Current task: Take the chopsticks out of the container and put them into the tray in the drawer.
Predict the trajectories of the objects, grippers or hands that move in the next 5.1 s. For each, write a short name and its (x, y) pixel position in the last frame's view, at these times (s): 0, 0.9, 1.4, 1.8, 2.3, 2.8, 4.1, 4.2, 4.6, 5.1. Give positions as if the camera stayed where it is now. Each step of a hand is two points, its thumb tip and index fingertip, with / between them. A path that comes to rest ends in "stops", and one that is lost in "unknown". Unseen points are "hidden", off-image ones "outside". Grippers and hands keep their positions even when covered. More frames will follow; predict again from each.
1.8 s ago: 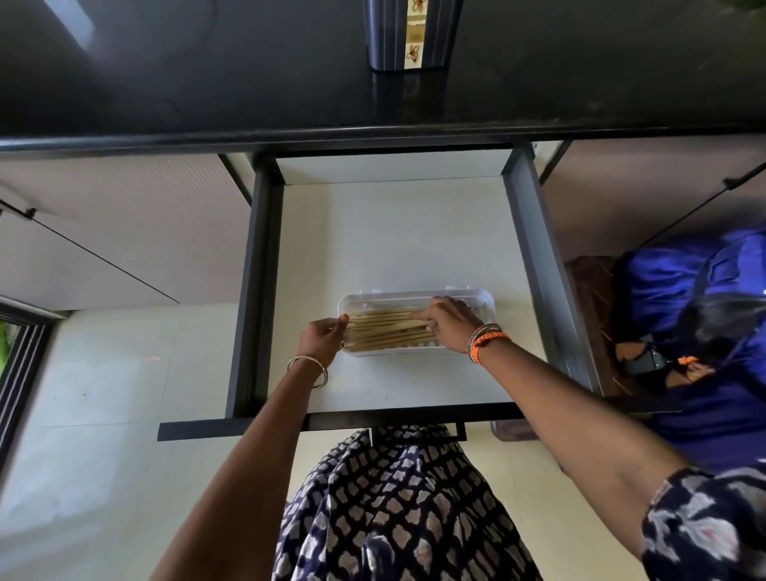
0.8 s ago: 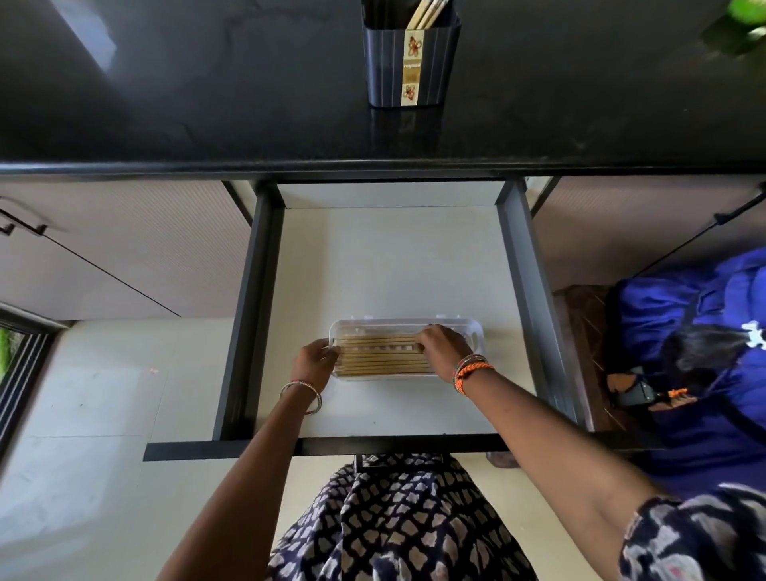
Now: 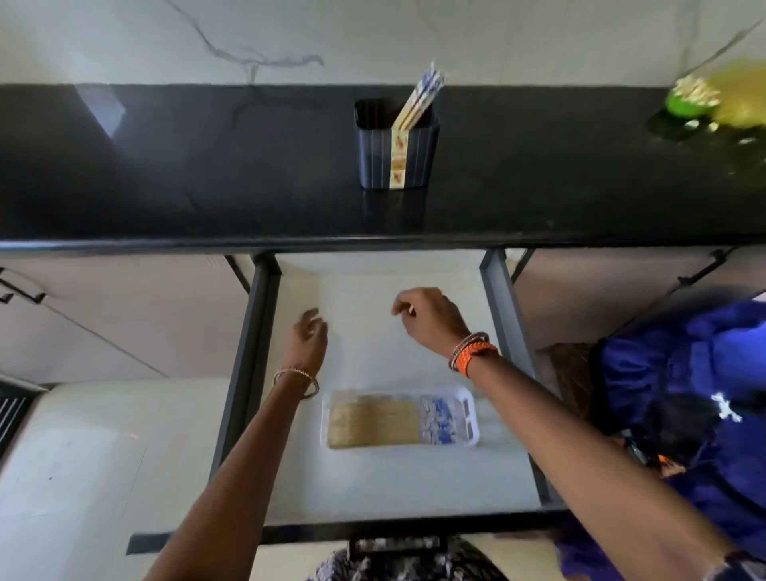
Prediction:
pair of blue-patterned wooden chopsticks: hidden (414, 123) (427, 111) (459, 76) (424, 379) (394, 415) hidden hidden hidden hidden
left hand: (323, 324)/(321, 312) (383, 141)/(378, 124) (386, 125)/(379, 108) (400, 134)/(393, 105) (324, 385)/(320, 377) (323, 427)/(326, 437) (326, 423)/(336, 429) (311, 391)/(320, 393) (368, 162)/(371, 148) (373, 138)/(376, 124)
right hand: (410, 309)/(393, 313) (434, 90)/(435, 90) (459, 63)/(459, 63) (535, 30)/(534, 32) (490, 379)/(495, 378) (442, 404)/(443, 403) (408, 439)/(392, 422) (408, 416)/(392, 404) (449, 152)/(432, 151) (438, 94)/(439, 99)

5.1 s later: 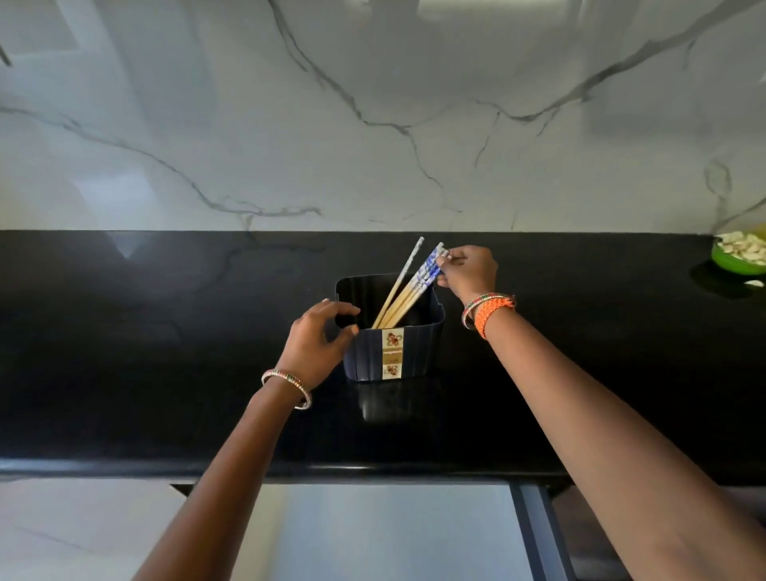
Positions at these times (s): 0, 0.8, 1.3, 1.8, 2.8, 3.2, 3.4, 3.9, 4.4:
pair of blue-patterned wooden chopsticks: (410, 298) (428, 289) (470, 379) outside outside hidden hidden hidden hidden
left hand: (354, 327)/(360, 308) (347, 325)/(352, 306) (312, 476)/(324, 444) outside outside outside outside outside (338, 340)/(308, 300)
right hand: (442, 262)/(443, 265) (465, 243)/(470, 240) (591, 364)/(602, 357) outside outside outside outside outside (454, 272)/(451, 278)

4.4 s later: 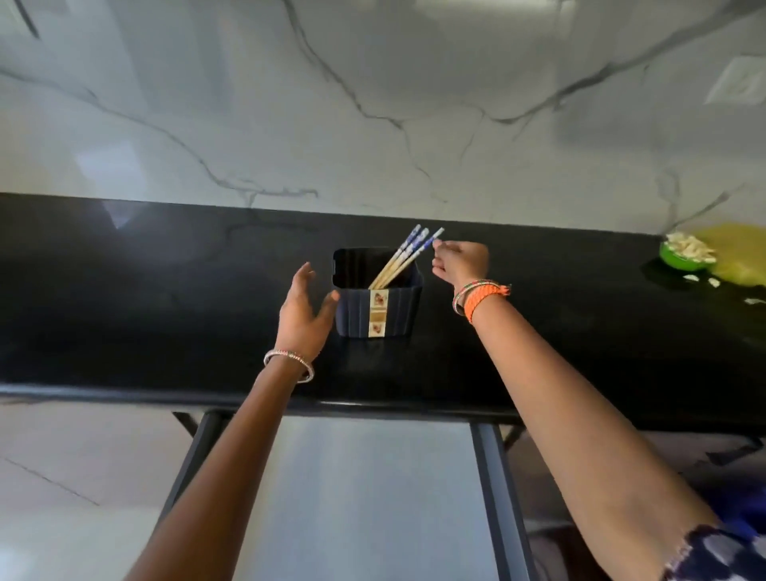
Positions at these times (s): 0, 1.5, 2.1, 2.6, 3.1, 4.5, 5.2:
pair of blue-patterned wooden chopsticks: (405, 264) outside outside outside outside hidden hidden
pair of blue-patterned wooden chopsticks: (394, 261) (394, 261) (394, 261) (394, 261) (394, 261) (393, 266) (394, 440)
left hand: (335, 295)/(311, 261) outside outside outside outside (356, 278)/(351, 251) (229, 504)/(231, 473)
right hand: (434, 247)/(432, 253) outside outside outside outside (419, 229)/(417, 235) (502, 446)/(502, 459)

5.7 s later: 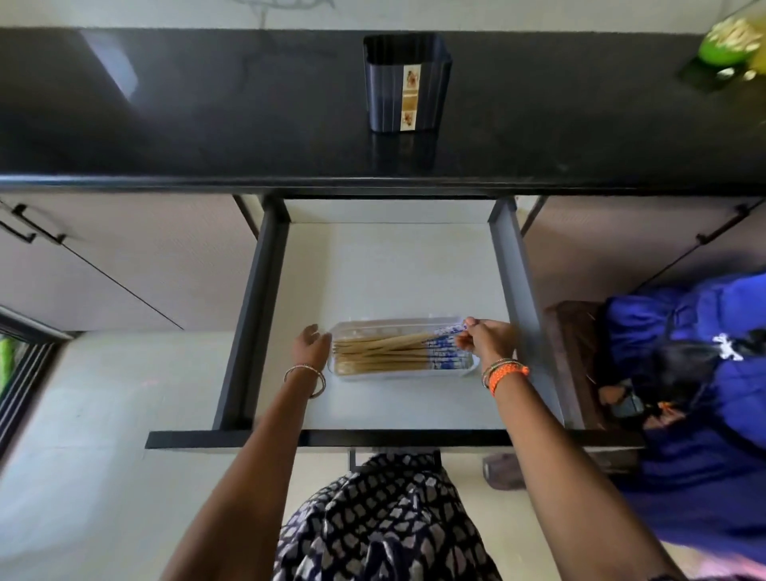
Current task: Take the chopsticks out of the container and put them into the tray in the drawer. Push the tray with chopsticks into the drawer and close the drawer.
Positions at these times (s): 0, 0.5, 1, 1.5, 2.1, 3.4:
dark-framed kitchen drawer: (393, 319) (393, 319) (393, 319) (393, 319) (388, 310) (395, 272)
clear plastic tray: (405, 347) (400, 348) (402, 345) (400, 350) (399, 371) hidden
left hand: (329, 337)/(320, 329) (336, 356)/(338, 353) (336, 353)/(334, 347) (358, 376)/(366, 367) (386, 448)/(390, 437) (372, 212)/(389, 179)
right hand: (467, 325)/(462, 329) (436, 332)/(422, 325) (432, 341)/(413, 338) (461, 374)/(435, 378) (444, 452)/(436, 434) (421, 217)/(427, 169)

